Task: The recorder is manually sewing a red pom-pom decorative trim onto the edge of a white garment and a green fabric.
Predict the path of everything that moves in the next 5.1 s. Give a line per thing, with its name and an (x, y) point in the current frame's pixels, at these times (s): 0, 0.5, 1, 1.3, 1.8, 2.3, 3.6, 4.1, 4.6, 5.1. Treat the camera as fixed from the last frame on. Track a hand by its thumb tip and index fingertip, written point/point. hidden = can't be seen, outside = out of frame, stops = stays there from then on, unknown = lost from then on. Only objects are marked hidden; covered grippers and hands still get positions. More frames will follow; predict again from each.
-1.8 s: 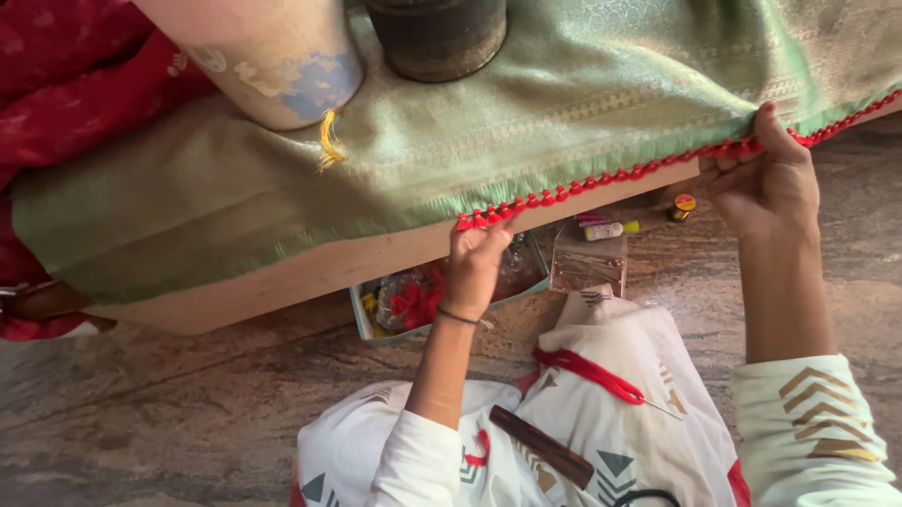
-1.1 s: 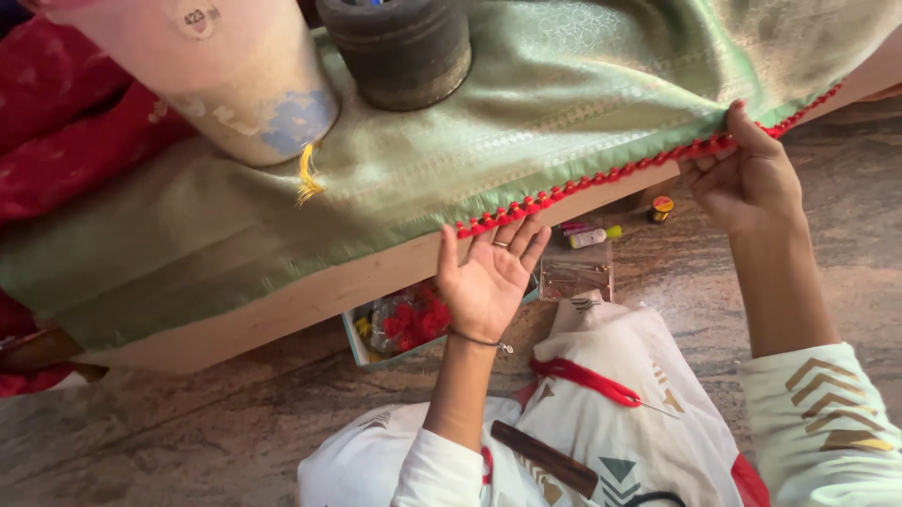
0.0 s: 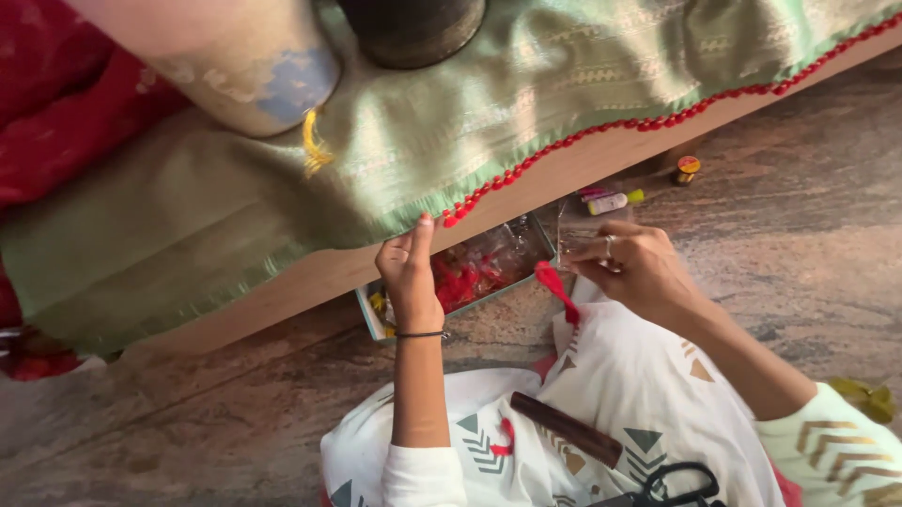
green silk fabric with red trim: (430, 148) (416, 146) (414, 147) (416, 150) (417, 152) (417, 148) (415, 155) (402, 149) (406, 149) (410, 149)
needle with red thread bundle: (557, 287) (444, 278) (432, 279) (436, 278) (438, 280) (438, 281) (442, 274) (428, 262) (438, 264) (417, 250)
left hand: (423, 219)/(434, 222) (423, 227)/(427, 223) (422, 226)/(426, 222) (421, 229)/(426, 223) (423, 229)/(428, 223) (419, 228)/(426, 227) (439, 223)/(443, 208) (446, 220)/(440, 198) (436, 221)/(438, 211) (433, 222)/(442, 216)
right hand: (582, 269)/(572, 258) (454, 252)/(449, 245) (454, 235)/(455, 238) (451, 231)/(451, 231) (454, 233)/(453, 230) (444, 236)/(441, 237) (446, 205)/(445, 188) (445, 199)/(443, 190) (421, 183)/(420, 179) (428, 166)/(427, 161)

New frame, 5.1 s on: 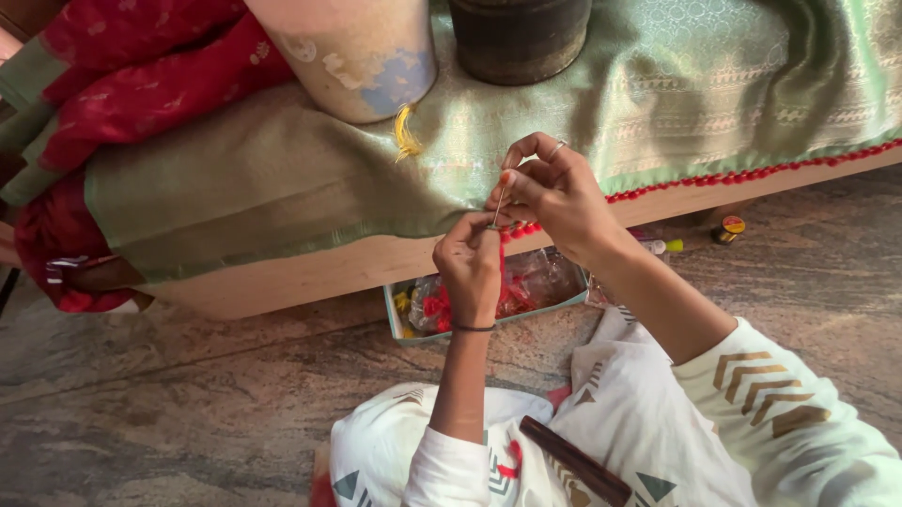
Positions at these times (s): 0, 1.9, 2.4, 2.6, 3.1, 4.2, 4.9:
needle with red thread bundle: (502, 253) (593, 154) (495, 310) (486, 315) (490, 270) (496, 333) (571, 388)
left hand: (493, 228)/(503, 224) (497, 236)/(485, 201) (478, 243)/(460, 255) (475, 247)/(455, 264) (477, 259)/(466, 258) (473, 293)/(492, 307) (558, 376)/(556, 338)
right hand: (507, 172)/(507, 167) outside (514, 402)/(514, 404) (503, 345)/(503, 356) (490, 239)/(487, 252) (557, 407)/(541, 398) (592, 389)/(584, 386)

